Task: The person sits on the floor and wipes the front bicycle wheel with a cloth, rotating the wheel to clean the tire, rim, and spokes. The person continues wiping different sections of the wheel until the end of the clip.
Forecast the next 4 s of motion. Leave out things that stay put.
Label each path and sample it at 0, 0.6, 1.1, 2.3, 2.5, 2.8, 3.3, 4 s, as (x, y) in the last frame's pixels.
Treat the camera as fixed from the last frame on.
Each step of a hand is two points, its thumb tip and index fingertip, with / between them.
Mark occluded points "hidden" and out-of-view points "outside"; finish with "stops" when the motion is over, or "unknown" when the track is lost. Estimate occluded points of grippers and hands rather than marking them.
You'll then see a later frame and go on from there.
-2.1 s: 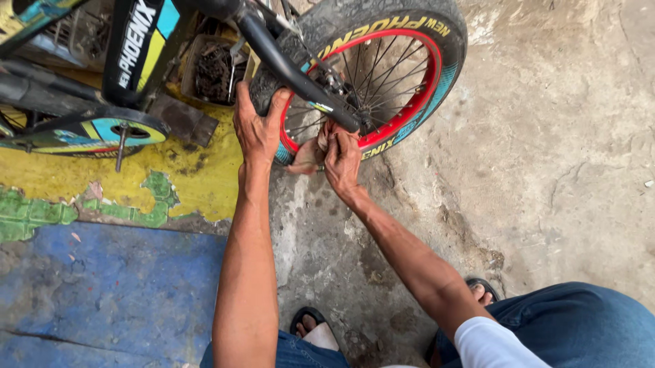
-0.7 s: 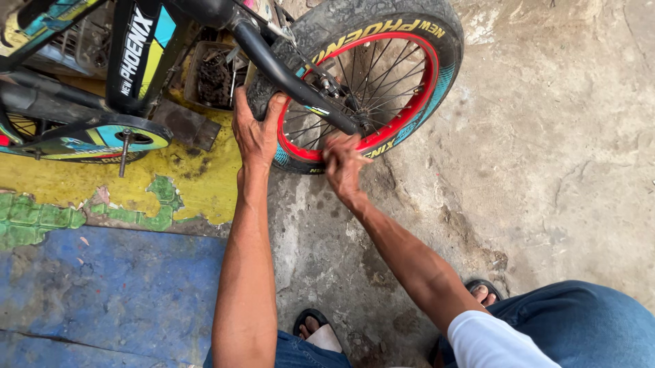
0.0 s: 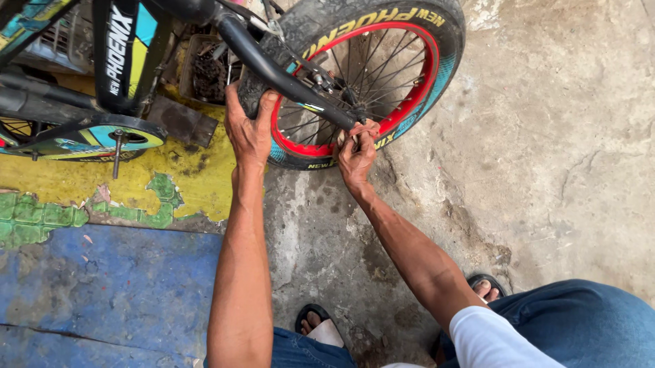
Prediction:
pinkish-brown cloth: (356, 135) (392, 131) (411, 111) outside outside (465, 57) (438, 161) (382, 212)
red-rimmed bicycle front wheel: (353, 84) (353, 79) (351, 78) (353, 78) (357, 82) (366, 96) (343, 124) (319, 170)
left hand: (276, 86)/(252, 76) (274, 91)/(250, 80) (275, 89)/(248, 76) (271, 32)/(265, 38) (271, 47)/(266, 41) (267, 49)/(254, 20) (264, 63)/(255, 62) (188, 86)/(203, 52)
right hand: (351, 131)/(349, 126) (391, 126)/(387, 117) (413, 102)/(414, 96) outside outside (459, 13)/(436, 21) (437, 129)/(414, 132) (379, 185)/(362, 179)

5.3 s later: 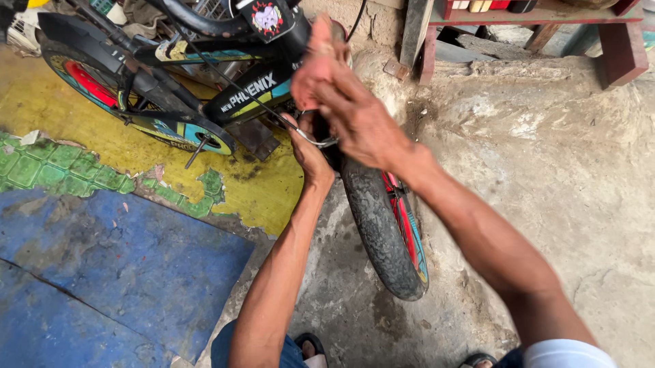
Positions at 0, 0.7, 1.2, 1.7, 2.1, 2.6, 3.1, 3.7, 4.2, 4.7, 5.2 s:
pinkish-brown cloth: (315, 70) (407, 139) (417, 141) (464, 187) (432, 269) outside outside outside (477, 145) (407, 140) (374, 126)
red-rimmed bicycle front wheel: (381, 215) (382, 206) (384, 192) (387, 184) (387, 184) (387, 184) (387, 184) (387, 184) (387, 184) (396, 189) (394, 196)
left hand: (278, 116)/(316, 107) (274, 104)/(323, 95) (277, 101)/(302, 102) (293, 169)/(299, 181) (345, 184)/(347, 208) outside unknown
right hand: (330, 112)/(314, 90) (397, 142)/(391, 133) (408, 130)/(400, 133) (490, 155)/(467, 163) (464, 221)/(464, 225) (571, 224)/(530, 253) outside (625, 249)/(585, 258) (484, 136)/(463, 137) (394, 144)/(382, 137) (389, 141)/(381, 137)

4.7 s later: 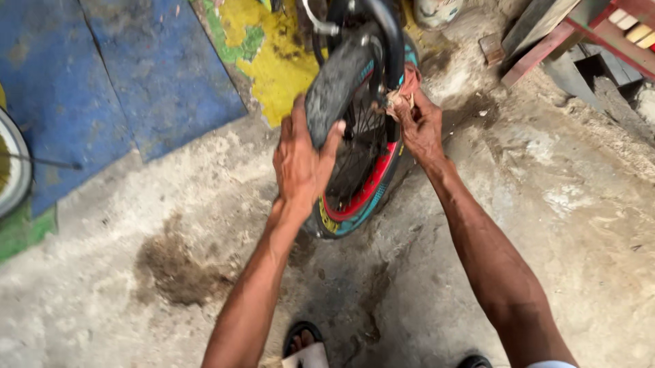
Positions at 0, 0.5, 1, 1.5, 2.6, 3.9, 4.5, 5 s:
pinkish-brown cloth: (404, 92) (381, 52) (386, 103) (376, 93) (401, 13) (403, 160) (374, 198) (336, 229)
right hand: (388, 85)/(386, 72) (387, 79)/(380, 67) (391, 119)/(379, 117) (387, 99)/(368, 96) outside (399, 142)/(404, 136) (364, 187)/(360, 189) (339, 217)/(331, 218)

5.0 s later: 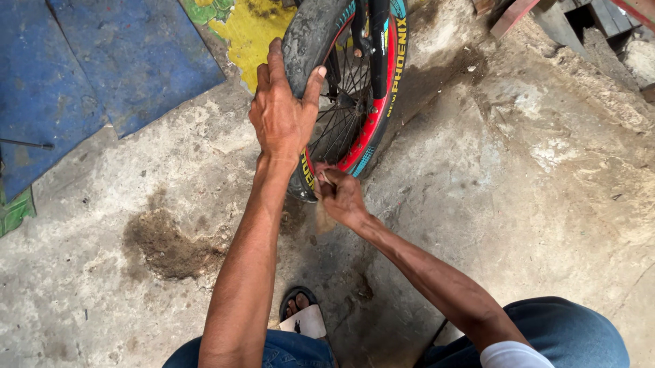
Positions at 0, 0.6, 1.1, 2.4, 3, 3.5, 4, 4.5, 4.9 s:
pinkish-brown cloth: (323, 192) (337, 174) (389, 69) (376, 137) (347, 177) (330, 186) (402, 81) (387, 91) (386, 74)
red-rimmed bicycle front wheel: (345, 97) (344, 97) (335, 96) (339, 95) (340, 96) (342, 88) (343, 83) stops
left hand: (321, 72)/(273, 38) (320, 73)/(272, 38) (325, 175)/(271, 156) (316, 139)/(285, 130) (316, 138)/(284, 130) (316, 142)/(281, 132) (319, 147)/(269, 137) (323, 171)/(275, 152) (329, 168)/(280, 150)
right hand: (326, 181)/(318, 181) (348, 182)/(335, 175) (364, 69)/(382, 55) (368, 132)/(359, 116) (343, 169)/(336, 171) (327, 178)/(318, 166) (408, 63)/(396, 55) (378, 77)/(374, 71) (374, 55)/(377, 49)

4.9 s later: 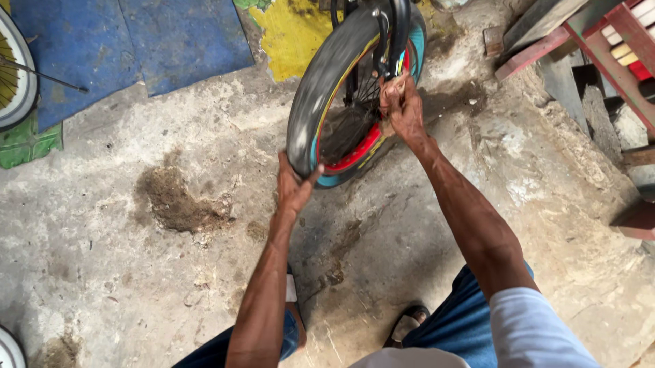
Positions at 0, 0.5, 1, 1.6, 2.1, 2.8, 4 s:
pinkish-brown cloth: (392, 97) (391, 111) (402, 90) (374, 152) (319, 187) (364, 171) (395, 163)
left hand: (329, 164)/(291, 140) (327, 111)/(288, 83) (328, 110)/(290, 81) (328, 110)/(290, 82) (328, 109)/(290, 80) (327, 110)/(289, 81) (366, 150)/(366, 151)
right hand: (385, 80)/(389, 75) (399, 95)/(394, 89) (380, 88)/(383, 63) (342, 151)/(339, 144) (315, 171)/(310, 171) (367, 155)/(356, 157) (415, 155)/(414, 139)

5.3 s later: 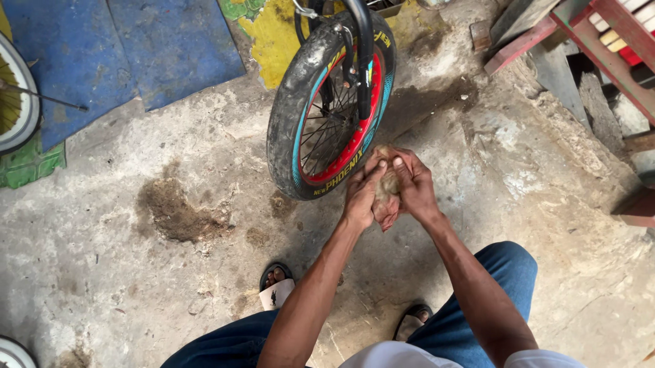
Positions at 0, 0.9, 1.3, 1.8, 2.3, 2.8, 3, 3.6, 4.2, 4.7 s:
pinkish-brown cloth: (386, 188) (385, 180) (368, 91) (366, 108) (367, 108) (391, 127) (394, 103) (381, 96) (358, 147) (325, 180)
left hand: (381, 163)/(384, 154) (370, 174)/(346, 151) (307, 137)/(261, 117) (313, 156)/(258, 137) (313, 166)/(281, 155) (313, 119)/(280, 101) stops
right hand: (396, 159)/(388, 150) (398, 164)/(375, 161) (359, 87)/(364, 78) (359, 98)/(364, 86) (350, 100)/(362, 107) (388, 106)/(379, 115) (388, 96)/(404, 80) (364, 93)/(364, 73) (349, 133)/(349, 130) (320, 168)/(317, 166)

